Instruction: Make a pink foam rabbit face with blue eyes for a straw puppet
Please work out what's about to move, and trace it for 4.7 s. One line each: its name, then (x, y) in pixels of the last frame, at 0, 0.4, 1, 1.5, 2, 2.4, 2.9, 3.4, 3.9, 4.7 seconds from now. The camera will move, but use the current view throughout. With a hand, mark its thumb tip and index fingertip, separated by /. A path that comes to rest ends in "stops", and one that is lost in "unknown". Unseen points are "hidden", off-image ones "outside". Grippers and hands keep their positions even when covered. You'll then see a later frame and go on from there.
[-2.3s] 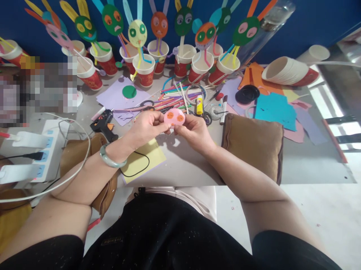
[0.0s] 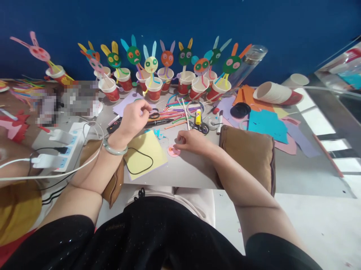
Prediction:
purple ear-shaped cutout: hidden hidden hidden hidden hidden (175, 129) (184, 121) (189, 120) (182, 121) (173, 127)
left hand: (145, 111)/(151, 111) (179, 157)/(178, 160) (132, 116)/(133, 113) (141, 109)/(140, 110) (180, 135)/(169, 133) (178, 136)/(172, 137) (167, 134)/(168, 135) (172, 156)/(177, 138) (180, 132)/(177, 121) (180, 137)/(174, 132)
right hand: (175, 145)/(178, 143) (186, 129)/(187, 128) (188, 128)/(187, 126) (187, 127)/(185, 126) (172, 127)/(173, 131) (176, 123)/(181, 130) (182, 117)/(189, 124) (192, 110)/(197, 119) (180, 119)/(187, 126) (173, 126)/(182, 132)

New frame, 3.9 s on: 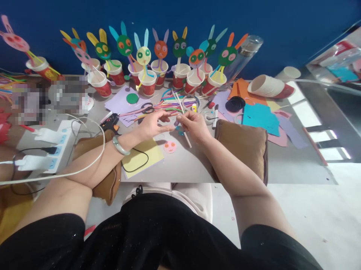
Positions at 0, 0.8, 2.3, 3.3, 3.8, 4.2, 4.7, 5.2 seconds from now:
black-handled scissors: (198, 120) (198, 120) (192, 120) (207, 111) (186, 103) (173, 122) stops
purple ear-shaped cutout: (178, 116) (169, 122) (152, 96) (161, 106) (156, 101) (153, 98) (157, 101) (159, 103)
purple ear-shaped cutout: hidden hidden (148, 93) (158, 106) (153, 100) (149, 97) (155, 101) (158, 103)
left hand: (176, 128)/(173, 116) (176, 132)/(170, 128) (153, 99)/(150, 101) (164, 112)/(161, 111) (161, 105)/(158, 107) (157, 100)/(154, 102) (159, 108)/(158, 110) (160, 108)/(159, 111)
right hand: (176, 114)/(183, 122) (169, 121)/(179, 128) (193, 116)/(193, 117) (204, 116)/(214, 115) (187, 109)/(189, 115) (166, 133)/(177, 126) (165, 134)/(177, 128) (166, 133)/(173, 130)

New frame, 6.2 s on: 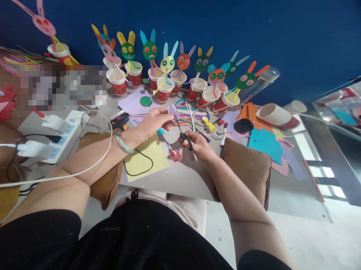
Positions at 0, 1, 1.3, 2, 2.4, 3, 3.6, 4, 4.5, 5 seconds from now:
black-handled scissors: (182, 133) (183, 133) (183, 133) (218, 124) (218, 125) (221, 131) stops
purple ear-shaped cutout: (174, 112) (175, 112) (174, 113) (174, 119) (172, 132) (182, 132) (186, 129) (187, 127) (191, 125) (185, 129)
purple ear-shaped cutout: (173, 112) (174, 112) (173, 113) (173, 118) (171, 133) hidden hidden hidden (173, 136) (179, 135)
left hand: (175, 116)/(174, 119) (176, 117)/(174, 120) (175, 117)/(173, 119) (178, 120)/(172, 121) (176, 130)/(173, 132) (166, 123)/(166, 124) (159, 127)/(158, 128) (160, 126)/(159, 128) (171, 129)/(174, 130) (176, 137)/(176, 132)
right hand: (178, 143)/(183, 142) (178, 141)/(184, 142) (177, 139)/(185, 141) (213, 125)/(225, 130) (208, 125)/(216, 129) (182, 135)/(185, 140) (182, 132)/(186, 137) (184, 133)/(186, 135) (187, 130)/(190, 132) (182, 133)/(186, 136)

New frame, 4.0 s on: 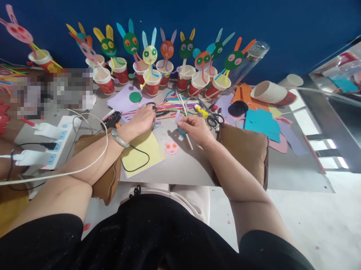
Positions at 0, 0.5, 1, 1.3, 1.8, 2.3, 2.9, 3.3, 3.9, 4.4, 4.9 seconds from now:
black-handled scissors: (212, 116) (212, 116) (212, 116) (212, 116) (212, 116) (211, 115) (211, 114) (209, 100) (174, 124) stops
purple ear-shaped cutout: (178, 117) (182, 115) (177, 119) (174, 123) (172, 123) (168, 118) (167, 116) (165, 110) (161, 105) stops
purple ear-shaped cutout: hidden (166, 129) (172, 127) (173, 123) (172, 123) (168, 118) (167, 116) (165, 110) (161, 106) stops
left hand: (152, 120)/(152, 123) (163, 122)/(166, 122) (169, 129)/(169, 124) (172, 125)/(168, 127) (173, 127)/(168, 129) (170, 123)/(166, 125) (166, 120)/(166, 123) (164, 114)/(163, 117) (160, 109)/(159, 112) stops
right hand: (175, 123)/(178, 125) (178, 120)/(182, 122) (174, 124)/(179, 127) (172, 129)/(177, 131) (172, 126)/(177, 131) (211, 118)/(221, 118) (215, 120)/(222, 120) (205, 111)/(207, 111) (177, 135)/(178, 136) stops

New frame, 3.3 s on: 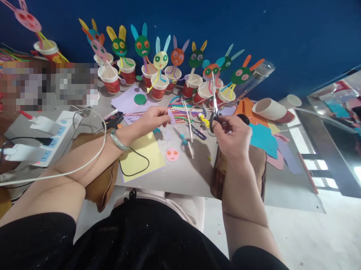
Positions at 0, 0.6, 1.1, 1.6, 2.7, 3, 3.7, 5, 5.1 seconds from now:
black-handled scissors: (215, 111) (180, 133) (178, 133) (178, 133) (179, 131) (226, 124) (213, 122) stops
purple ear-shaped cutout: (171, 116) (168, 111) (167, 111) (167, 111) (167, 110) (168, 111) (169, 125) hidden hidden
purple ear-shaped cutout: (170, 116) (167, 111) (167, 111) (167, 111) (166, 111) (167, 111) (168, 125) hidden hidden
left hand: (169, 120)/(168, 123) (167, 115)/(165, 117) (166, 115)/(164, 119) (167, 116)/(166, 118) (167, 115)/(165, 118) (168, 115)/(167, 116) (165, 127)/(165, 129) (160, 141)/(161, 145) (160, 141)/(161, 144)
right hand: (211, 121)/(211, 122) (182, 143)/(181, 144) (181, 145)/(180, 146) (180, 144)/(181, 146) (175, 139)/(182, 146) (248, 115)/(223, 123) (236, 106)/(223, 116) (175, 131)/(177, 131) (176, 130)/(176, 132)

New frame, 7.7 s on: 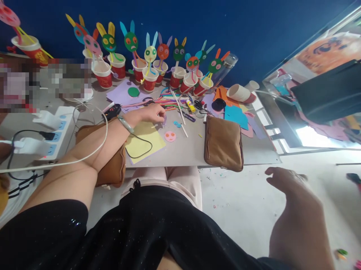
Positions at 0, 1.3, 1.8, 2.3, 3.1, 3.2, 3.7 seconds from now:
left hand: (161, 121)/(161, 122) (156, 122)/(159, 127) (160, 111)/(165, 115) (156, 118)/(162, 123) (157, 118)/(166, 122) (157, 117)/(166, 121) (159, 118)/(168, 119)
right hand: (264, 170)/(271, 174) (170, 120)/(172, 123) (178, 118)/(176, 120) (179, 123)/(169, 123) stops

